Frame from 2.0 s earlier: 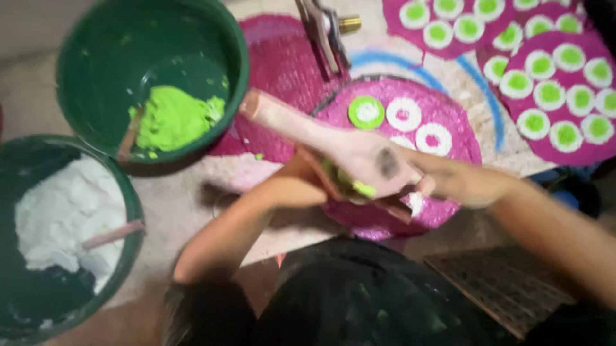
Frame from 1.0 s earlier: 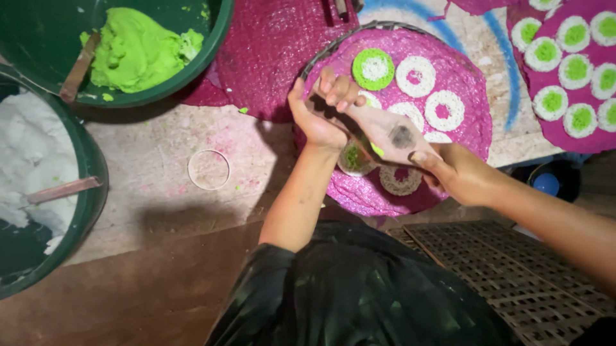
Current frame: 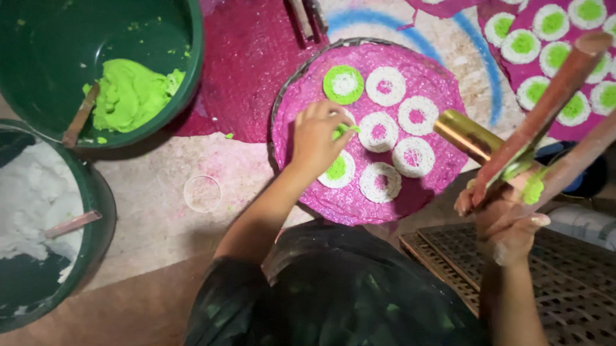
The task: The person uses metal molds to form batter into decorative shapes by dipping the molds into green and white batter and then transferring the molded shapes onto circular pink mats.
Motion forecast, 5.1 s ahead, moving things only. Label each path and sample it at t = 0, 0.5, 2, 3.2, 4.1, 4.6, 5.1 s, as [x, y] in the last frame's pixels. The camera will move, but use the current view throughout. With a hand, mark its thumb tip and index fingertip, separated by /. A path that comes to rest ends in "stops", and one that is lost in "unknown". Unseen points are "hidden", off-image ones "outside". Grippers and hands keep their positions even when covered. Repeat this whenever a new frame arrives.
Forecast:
wooden press with brass nozzle and green batter: [515, 168] [498, 154] [418, 163] [440, 141] [451, 92] [448, 74] [405, 58]
left hand: [352, 134]/[347, 127] [199, 66]/[150, 33] [341, 86]/[366, 104] [378, 66]/[400, 89] [400, 14]/[412, 36] outside/[407, 5] outside/[356, 6]
right hand: [555, 225]/[489, 180] [520, 194]/[473, 194] [449, 175]/[447, 196] [468, 161]/[462, 165] [487, 104]/[483, 123] [481, 83]/[469, 109] [441, 61]/[436, 58]

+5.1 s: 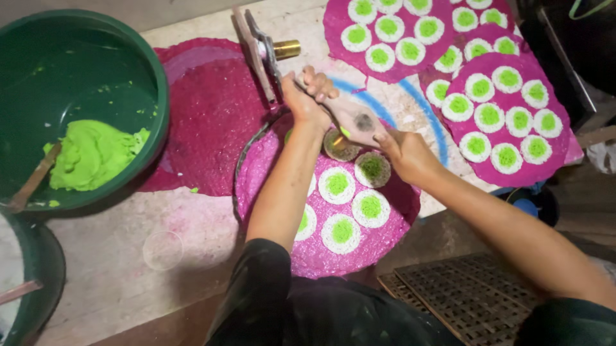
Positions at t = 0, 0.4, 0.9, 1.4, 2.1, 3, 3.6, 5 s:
wooden press with brass nozzle and green batter: [356, 123] [363, 112] [395, 89] [258, 85] [208, 105] stops
pink mat with nine batter shapes, one green-rimmed: [329, 190] [329, 190] [329, 190] [329, 190] [329, 190] [358, 185] [474, 115] [432, 105]
round tray lined with pink mats: [326, 189] [326, 189] [326, 189] [326, 189] [326, 189] [326, 189] [326, 189] [377, 204]
left hand: [294, 71]/[307, 84] [295, 79]/[319, 79] [313, 164]/[317, 141] [235, 249]/[236, 234] [228, 226]/[231, 211] [300, 173]/[304, 162] [423, 90]/[430, 83] [306, 239]/[290, 225]
right hand: [381, 132]/[379, 127] [387, 125]/[394, 144] [422, 112]/[410, 133] [274, 126]/[280, 124] [365, 126]/[363, 112] [439, 158]/[443, 156] [576, 88]/[572, 92] [402, 186]/[395, 189]

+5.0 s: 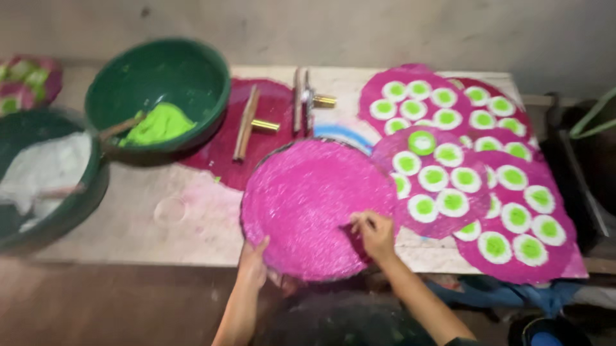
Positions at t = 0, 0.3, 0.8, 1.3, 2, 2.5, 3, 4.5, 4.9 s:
dark-edged press with brass nozzle and white batter: [304, 100] [304, 100] [305, 99] [338, 103] [273, 187] [270, 190] [265, 190] [242, 287] [146, 269]
thin white ring mold: [170, 210] [170, 210] [170, 210] [241, 203] [235, 146] stops
round tray lined with pink mats: [318, 209] [306, 205] [292, 190] stops
left hand: [268, 238]/[262, 225] [261, 238]/[259, 227] [149, 222]/[133, 209] [208, 195]/[206, 188] [188, 141]/[198, 148] [193, 152]/[200, 161] [193, 147]/[198, 156] [195, 285]/[215, 269] [69, 242]/[87, 238]
right hand: [357, 215]/[351, 216] [338, 181]/[339, 171] [282, 116]/[306, 106] [310, 124]/[306, 137] [263, 176]/[282, 206] [256, 181]/[276, 198] [254, 184]/[268, 197] [215, 268]/[225, 222] [100, 249]/[135, 236]

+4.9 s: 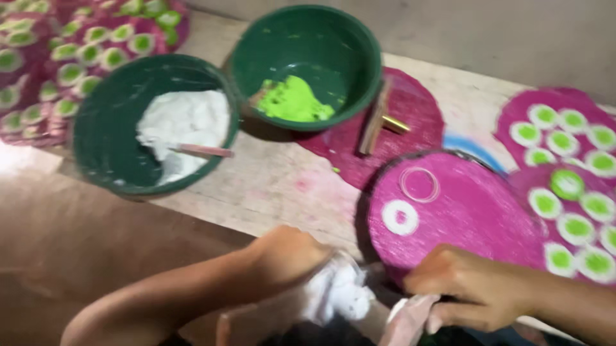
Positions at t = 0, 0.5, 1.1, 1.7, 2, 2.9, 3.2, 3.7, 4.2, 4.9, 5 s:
dark-edged press with brass nozzle and white batter: [351, 296] [168, 154] [162, 154] [134, 150] [107, 160] [147, 147] [128, 150] [114, 136] [137, 141] [150, 140] [155, 141]
spatula with white batter: [202, 150] [202, 150] [202, 150] [202, 150] [206, 135] [218, 88] [224, 98] [235, 151] [240, 106] [218, 94] [216, 110]
left hand: [328, 270]/[332, 264] [192, 183]/[205, 179] [172, 173]/[167, 152] [167, 175]/[164, 157] [129, 162]/[104, 147] [166, 151]/[140, 121] [151, 144]/[128, 126] [132, 135]/[106, 110] [151, 135]/[120, 106] [167, 141]/[152, 120] [170, 139]/[161, 119]
right hand: [427, 321]/[427, 299] [210, 108]/[180, 82] [220, 106]/[202, 94] [164, 141]/[134, 114] [206, 151]/[201, 141] [186, 116]/[181, 115] [189, 112]/[180, 109] [218, 150]/[205, 138] [204, 116]/[196, 109] [167, 117]/[163, 115] [153, 128]/[154, 124]

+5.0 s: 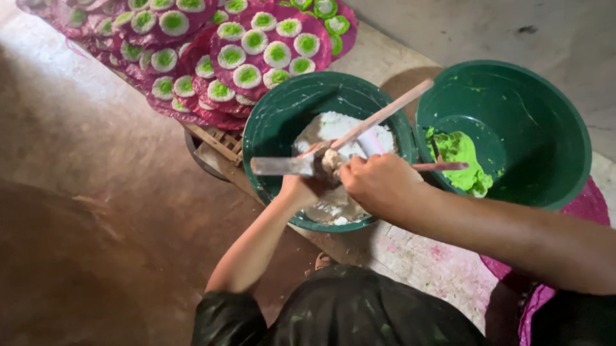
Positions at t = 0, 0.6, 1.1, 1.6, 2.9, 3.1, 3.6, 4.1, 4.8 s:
dark-edged press with brass nozzle and white batter: [322, 163] [316, 163] [304, 156] [291, 139] outside outside outside outside outside
thin white ring mold: [582, 318] [582, 318] [582, 318] [582, 318] [582, 318] [582, 318] [582, 318] [582, 318] outside
round tray lined with pink mats: [541, 312] [541, 312] [541, 312] [541, 312] [541, 312] [541, 312] outside outside outside
spatula with white batter: [409, 167] [428, 166] [436, 169] [377, 191] [323, 178] stops
left hand: [340, 169]/[337, 144] [330, 174]/[322, 141] [320, 157]/[318, 131] [313, 142]/[300, 116] [475, 344]/[500, 331] outside [555, 334]/[582, 313] [511, 342]/[537, 323] outside
right hand: [359, 175]/[359, 170] [380, 175]/[372, 169] [386, 176]/[377, 166] [369, 187]/[358, 173] outside outside outside outside outside

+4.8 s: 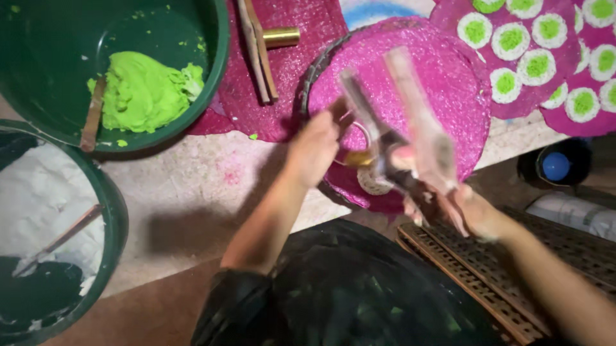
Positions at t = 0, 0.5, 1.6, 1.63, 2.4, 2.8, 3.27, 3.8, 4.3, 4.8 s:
dark-edged press with brass nozzle and white batter: [409, 161] [369, 132] [361, 133] [364, 134] [492, 111] [407, 115] [351, 83] [353, 72] [406, 72] [513, 102]
thin white ring mold: [352, 143] [334, 143] [334, 143] [334, 143] [347, 95] [341, 97] [341, 97] [341, 97] [341, 97] [352, 85]
left hand: [339, 127]/[349, 88] [262, 84]/[278, 76] [269, 79]/[288, 77] [276, 80]/[298, 76] [348, 129]/[340, 65] [326, 57]/[355, 32] [246, 23]/[273, 39] [262, 16]/[278, 32] [313, 35]/[330, 36] [361, 111]/[343, 58]
right hand: [448, 194]/[412, 192] [410, 138]/[414, 166] [400, 143]/[413, 174] [408, 144]/[421, 175] [543, 146]/[474, 134] [451, 132]/[433, 153] [383, 89]/[396, 123] [380, 79]/[390, 94] [444, 76]/[445, 101] [540, 136]/[483, 136]

